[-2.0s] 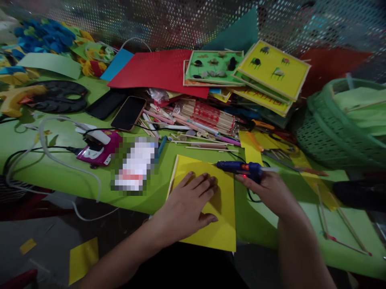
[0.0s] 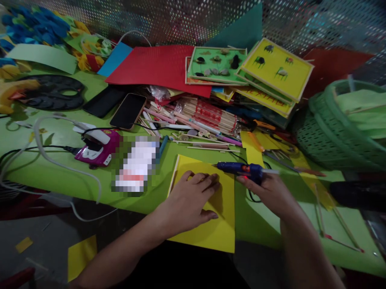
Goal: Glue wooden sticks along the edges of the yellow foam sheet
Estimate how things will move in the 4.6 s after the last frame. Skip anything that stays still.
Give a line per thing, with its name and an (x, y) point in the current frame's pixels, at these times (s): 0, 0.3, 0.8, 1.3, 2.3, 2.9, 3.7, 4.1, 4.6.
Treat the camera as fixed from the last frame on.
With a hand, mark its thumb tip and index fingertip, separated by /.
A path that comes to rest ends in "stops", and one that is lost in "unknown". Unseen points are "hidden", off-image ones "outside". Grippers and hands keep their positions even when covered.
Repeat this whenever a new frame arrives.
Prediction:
blue hot glue gun: (245, 169) (247, 170) (248, 171) (249, 171) (249, 172) (253, 173) (254, 174) (257, 175) (257, 176)
left hand: (219, 216)/(220, 185) (217, 215)/(220, 185) (219, 214)/(220, 186) (216, 213)/(220, 185) (216, 212)/(219, 185) (217, 212)/(220, 186) (216, 211)/(220, 185) (215, 210)/(220, 185) (214, 206)/(220, 186)
right hand: (237, 177)/(243, 183) (239, 177)/(250, 186) (239, 177)/(251, 187) (241, 178)/(251, 186) (241, 178)/(250, 186) (244, 179)/(251, 186) (246, 181)/(253, 189) stops

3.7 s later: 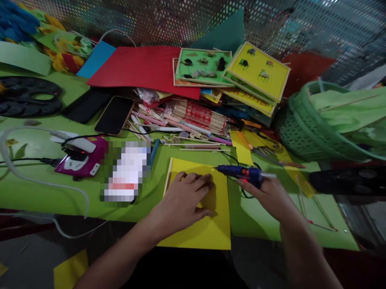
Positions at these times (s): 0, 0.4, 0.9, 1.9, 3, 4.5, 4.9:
blue hot glue gun: (245, 173) (248, 173) (248, 174) (253, 176) (259, 178) (252, 176) (245, 174)
right hand: (238, 179)/(245, 186) (241, 180)/(247, 186) (240, 180)/(246, 187) (245, 182)/(251, 187) (251, 184)/(256, 188) (246, 183)/(252, 188) (239, 180)/(245, 185)

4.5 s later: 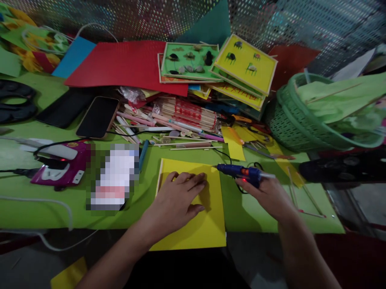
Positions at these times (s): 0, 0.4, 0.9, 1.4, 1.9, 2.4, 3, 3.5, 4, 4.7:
blue hot glue gun: (244, 172) (237, 170) (240, 171) (247, 173) (246, 172) (311, 169) (273, 169) stops
thin wooden stick: (196, 149) (196, 149) (196, 149) (196, 149) (196, 149) (196, 149) (196, 149) (194, 149) (188, 159) (185, 166)
left hand: (203, 205)/(207, 186) (203, 206)/(207, 185) (204, 207)/(206, 186) (202, 205)/(207, 186) (202, 205)/(207, 185) (198, 198)/(205, 182) (182, 202)/(191, 193) (174, 199)/(180, 187) (172, 193)/(174, 179) (173, 194)/(174, 179)
right hand: (238, 179)/(245, 184) (231, 177)/(237, 181) (235, 178)/(240, 183) (240, 180)/(245, 183) (239, 180)/(246, 186) (308, 178)/(298, 179) (287, 172)/(287, 180) (215, 151)/(210, 149) (214, 163)/(211, 162) (212, 170)/(206, 169)

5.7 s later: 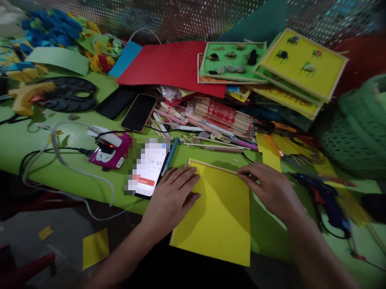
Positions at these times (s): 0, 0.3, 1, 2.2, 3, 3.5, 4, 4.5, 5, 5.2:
thin wooden stick: (215, 167) (215, 167) (216, 167) (226, 168) (223, 168) (222, 170) (213, 168) hidden hidden hidden
left hand: (196, 192)/(201, 178) (197, 192)/(200, 178) (198, 190)/(200, 170) (201, 185)/(203, 163) (200, 184)/(202, 164) (200, 186)/(202, 169) (198, 190)/(197, 187) stops
right hand: (242, 173)/(239, 175) (242, 174)/(239, 175) (242, 174)/(238, 176) (266, 183)/(256, 178) (251, 188)/(245, 177) (252, 186)/(252, 170) (204, 174)/(198, 162) (201, 172)/(194, 161) stops

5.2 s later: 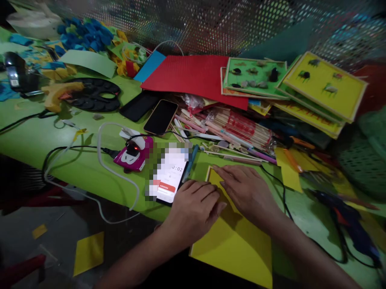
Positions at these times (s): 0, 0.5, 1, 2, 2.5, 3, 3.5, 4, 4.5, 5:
yellow foam sheet: (235, 224) (234, 223) (235, 224) (235, 221) (244, 225) (258, 229) (257, 227) (268, 235) (262, 234) (255, 231)
thin wooden stick: hidden hidden (233, 174) (247, 180) (255, 178) (262, 178) (264, 175) (267, 178) (260, 174) (260, 174)
left hand: (222, 200)/(221, 197) (223, 201)/(222, 197) (221, 197)/(221, 194) (225, 169)/(226, 170) (239, 170)/(242, 173) (257, 177)/(258, 160) (255, 175)/(241, 160) (268, 181)/(249, 164) (261, 177)/(248, 165) (247, 169)/(239, 170)
right hand: (224, 181)/(213, 168) (223, 181)/(211, 169) (231, 185)/(222, 173) (280, 177)/(271, 176) (267, 182)/(258, 179) (275, 187)/(266, 186) (277, 184)/(266, 181) (257, 169)/(252, 171) (251, 170)/(253, 174) (253, 169)/(246, 171)

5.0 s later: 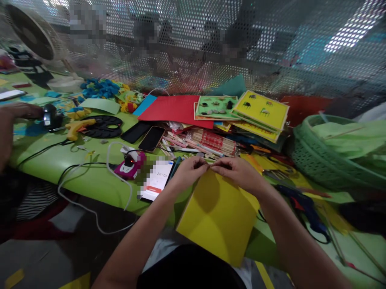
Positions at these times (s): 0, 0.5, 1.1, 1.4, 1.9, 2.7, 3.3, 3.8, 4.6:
yellow foam sheet: (220, 214) (218, 213) (222, 218) (223, 217) (223, 215) (223, 213) (221, 216) (215, 208) (212, 214)
thin wooden stick: (220, 171) (222, 175) (224, 177) (224, 177) (224, 173) (223, 172) (225, 167) (237, 170) (252, 161)
left hand: (210, 168)/(207, 170) (211, 164)/(204, 168) (215, 171)/(210, 173) (216, 169)/(210, 172) (216, 172)/(214, 172) (214, 170)/(211, 172) (209, 171)/(203, 174) (206, 170)/(199, 171) (201, 172)/(198, 174)
right hand: (213, 168)/(213, 172) (218, 174)/(221, 179) (219, 176)/(221, 182) (219, 174)/(220, 178) (220, 173)/(220, 174) (222, 171)/(220, 174) (227, 167)/(226, 169) (234, 165)/(230, 162) (253, 155)/(252, 154)

